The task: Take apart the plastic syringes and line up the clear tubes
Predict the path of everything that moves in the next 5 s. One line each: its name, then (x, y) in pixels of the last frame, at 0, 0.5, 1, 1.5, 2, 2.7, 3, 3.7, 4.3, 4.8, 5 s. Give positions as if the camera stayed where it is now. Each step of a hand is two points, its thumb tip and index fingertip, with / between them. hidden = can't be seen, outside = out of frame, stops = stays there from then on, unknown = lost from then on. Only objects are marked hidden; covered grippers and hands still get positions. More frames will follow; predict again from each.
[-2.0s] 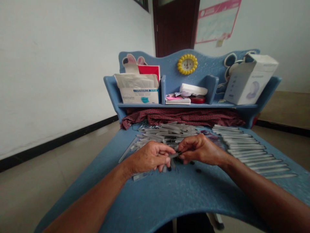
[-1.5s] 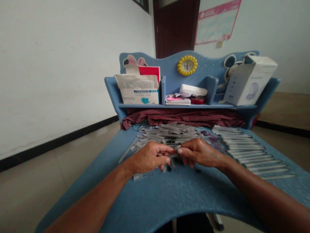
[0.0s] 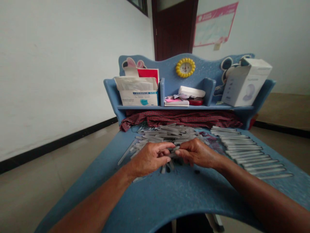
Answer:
clear plastic tube with black end: (172, 154) (176, 150) (177, 141) (179, 143) (180, 147) (182, 147) (181, 150) (183, 150) (181, 143) (178, 136) (178, 133)
small clear plastic cap: hidden hidden hidden hidden hidden hidden (157, 165) (162, 162) (164, 146) (163, 133) (164, 131)
left hand: (168, 160)/(176, 147) (169, 154)/(180, 144) (169, 148)/(170, 143) (170, 148)/(169, 148) (172, 152)/(170, 147) (162, 170)/(160, 175) (161, 165)/(157, 167) (168, 163)/(162, 162) (169, 149)/(164, 148) (167, 133)/(162, 135) (168, 131)/(163, 134)
right hand: (175, 153)/(185, 163) (177, 146)/(183, 157) (184, 135)/(189, 146) (186, 136)/(190, 143) (187, 142)/(193, 145) (193, 140)/(198, 143) (195, 143)/(197, 144) (195, 143)/(197, 144) (196, 138)/(196, 141) (189, 138)/(191, 141) (190, 135)/(192, 139)

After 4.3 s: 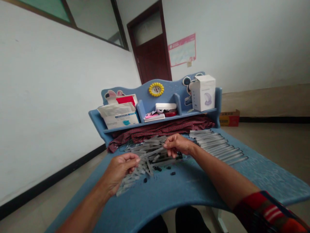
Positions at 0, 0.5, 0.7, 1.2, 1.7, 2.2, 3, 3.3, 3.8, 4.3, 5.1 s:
clear plastic tube with black end: (153, 153) (147, 146) (145, 144) (143, 146) (144, 141) (199, 136) (220, 143) (223, 152) (227, 164) (221, 163) hidden
small clear plastic cap: (139, 159) (139, 148) (139, 146) (141, 147) (145, 147) (145, 151) (148, 156) stops
left hand: (142, 160)/(140, 160) (141, 147)/(138, 150) (143, 145)/(139, 149) (143, 147)/(140, 150) (146, 147)/(145, 148) (147, 149)/(148, 154) (152, 155)/(151, 159) (152, 155)/(151, 159) (153, 157)/(152, 160) (152, 158)/(151, 161) (150, 157)/(152, 158)
right hand: (164, 146)/(168, 149) (160, 147)/(164, 150) (161, 145)/(165, 148) (159, 146)/(165, 149) (152, 140)/(154, 139) (202, 144)/(202, 144) (217, 140)/(216, 145) (217, 140)/(219, 145) (232, 165)/(228, 162) (229, 163)/(224, 161) (176, 158)/(177, 159)

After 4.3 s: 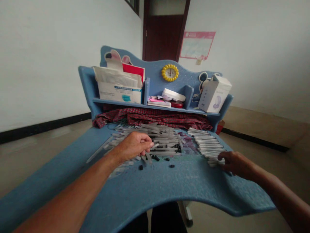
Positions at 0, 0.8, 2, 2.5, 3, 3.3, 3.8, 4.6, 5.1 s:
clear plastic tube with black end: hidden hidden (150, 137) (150, 138) (147, 141) (149, 143) (151, 145) (152, 147) (148, 140)
thin dark inner rod: hidden hidden hidden (165, 149) (169, 145) (171, 144) (171, 144) (170, 145) hidden
left hand: (155, 145)/(153, 148) (154, 144)/(154, 145) (148, 140)/(149, 140) (148, 142)/(150, 143) (149, 143)/(152, 144) (151, 144)/(154, 145) (153, 147)/(155, 149) (154, 150)/(157, 152) (154, 140)/(156, 140)
right hand: (224, 166)/(219, 163) (177, 150)/(177, 152) (173, 151)/(173, 152) (175, 150)/(174, 151) (188, 144)/(189, 147) (190, 142)/(193, 146) (191, 142)/(192, 146) (190, 141)/(189, 145) (170, 158)/(170, 160)

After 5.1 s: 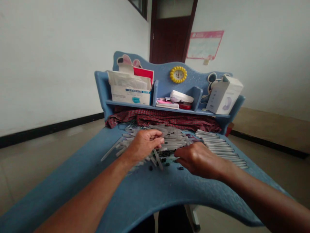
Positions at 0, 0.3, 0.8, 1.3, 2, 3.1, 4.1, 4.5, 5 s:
clear plastic tube with black end: (157, 140) (159, 142) (164, 145) (165, 148) (170, 152) (172, 153) (172, 150) (170, 159) (162, 167)
left hand: (164, 141)/(165, 140) (166, 144)/(167, 141) (168, 149)/(169, 148) (169, 152)/(170, 152) (169, 156)/(170, 158) (169, 159)/(170, 160) (167, 152)/(169, 142) (139, 163)/(139, 166) (130, 175)/(132, 174)
right hand: (179, 159)/(180, 161) (184, 167)/(182, 170) (180, 139)/(181, 138) (177, 143)/(177, 142) (176, 150)/(176, 151) (175, 152)/(180, 161) (178, 148)/(185, 160) (185, 156)/(193, 163) (176, 165)/(186, 171)

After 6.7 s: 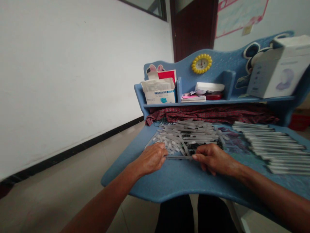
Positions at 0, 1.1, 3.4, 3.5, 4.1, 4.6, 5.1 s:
clear plastic tube with black end: (181, 157) (191, 139) (281, 171) stops
left hand: (164, 159)/(165, 162) (173, 141)/(173, 142) (169, 146)/(168, 151) (168, 148)/(167, 153) (160, 160)/(158, 164) (177, 169)/(181, 175) (183, 138)/(184, 141)
right hand: (192, 157)/(201, 164) (199, 149)/(206, 156) unknown

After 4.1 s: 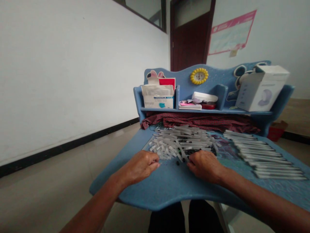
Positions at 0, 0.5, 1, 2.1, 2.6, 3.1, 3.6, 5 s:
thin dark inner rod: hidden hidden hidden (199, 142) (200, 144) (197, 141) (193, 132) hidden
left hand: (159, 164)/(156, 169) (177, 174)/(181, 180) (182, 143)/(183, 146) (186, 141)/(187, 144) (187, 144)/(187, 148) (188, 144)/(189, 149) (191, 137)/(190, 142) (191, 136)/(190, 141)
right hand: (190, 161)/(195, 166) (186, 183)/(188, 188) (210, 149)/(211, 151) (219, 142)/(222, 147) (221, 142)/(222, 147) (211, 140)/(211, 142) (212, 143)/(209, 134) (209, 163)/(212, 167)

